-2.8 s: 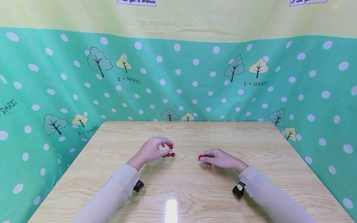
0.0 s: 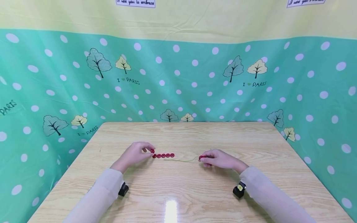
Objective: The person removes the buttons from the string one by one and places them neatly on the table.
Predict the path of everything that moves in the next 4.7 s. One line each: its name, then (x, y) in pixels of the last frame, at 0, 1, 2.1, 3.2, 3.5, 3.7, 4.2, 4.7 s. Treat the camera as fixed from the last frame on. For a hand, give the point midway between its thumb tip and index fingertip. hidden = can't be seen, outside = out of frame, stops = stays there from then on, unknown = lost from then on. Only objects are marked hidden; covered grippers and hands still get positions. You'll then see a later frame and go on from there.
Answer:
left hand: (151, 153) (147, 158) (150, 156) (172, 157) (182, 158) (188, 158) (196, 159) (196, 159)

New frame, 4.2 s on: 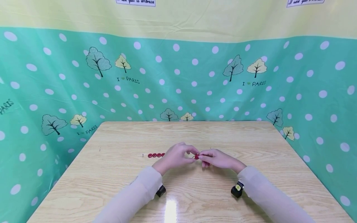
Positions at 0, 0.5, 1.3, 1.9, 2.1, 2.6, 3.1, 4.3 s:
red button: (196, 157) (197, 157) (194, 153) (191, 153) (191, 152) (189, 151) (185, 150) (178, 148)
left hand: (196, 158) (197, 159) (193, 156) (191, 155) (190, 155) (188, 154) (185, 153) (178, 151)

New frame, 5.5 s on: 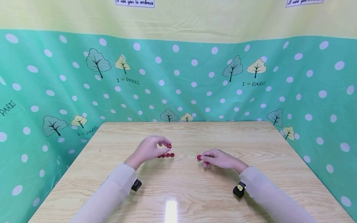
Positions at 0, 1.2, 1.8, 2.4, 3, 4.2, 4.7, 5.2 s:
red button: (169, 146) (160, 146) (157, 146) (154, 146) (151, 148) (145, 155) stops
left hand: (167, 148) (159, 148) (156, 149) (153, 149) (149, 150) (143, 157) stops

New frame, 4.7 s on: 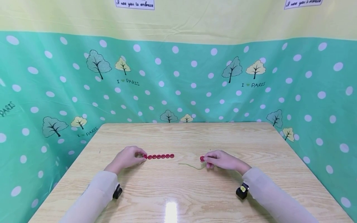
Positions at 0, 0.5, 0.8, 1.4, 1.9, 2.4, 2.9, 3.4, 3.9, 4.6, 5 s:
red button: (202, 159) (202, 159) (202, 159) (202, 158) (201, 159) (200, 158) (198, 158) (197, 157) (196, 157) (196, 158) (194, 156)
left hand: (143, 159) (143, 159) (143, 159) (143, 153) (149, 150) (157, 150) (169, 154) (180, 157) (191, 159) stops

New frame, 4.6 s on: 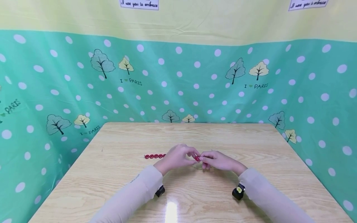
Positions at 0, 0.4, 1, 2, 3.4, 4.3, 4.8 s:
red button: (197, 159) (195, 156) (194, 155) (188, 152) (175, 147) (167, 144) (166, 144)
left hand: (197, 161) (195, 160) (194, 158) (187, 155) (174, 149) (167, 147) (165, 147)

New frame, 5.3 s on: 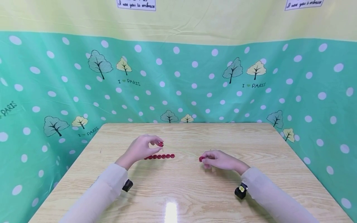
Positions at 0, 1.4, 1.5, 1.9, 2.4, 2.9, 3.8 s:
red button: (161, 144) (153, 144) (152, 144) (151, 144) (149, 145) (147, 147) (142, 154)
left hand: (160, 147) (152, 147) (151, 147) (149, 147) (147, 147) (145, 149) (139, 156)

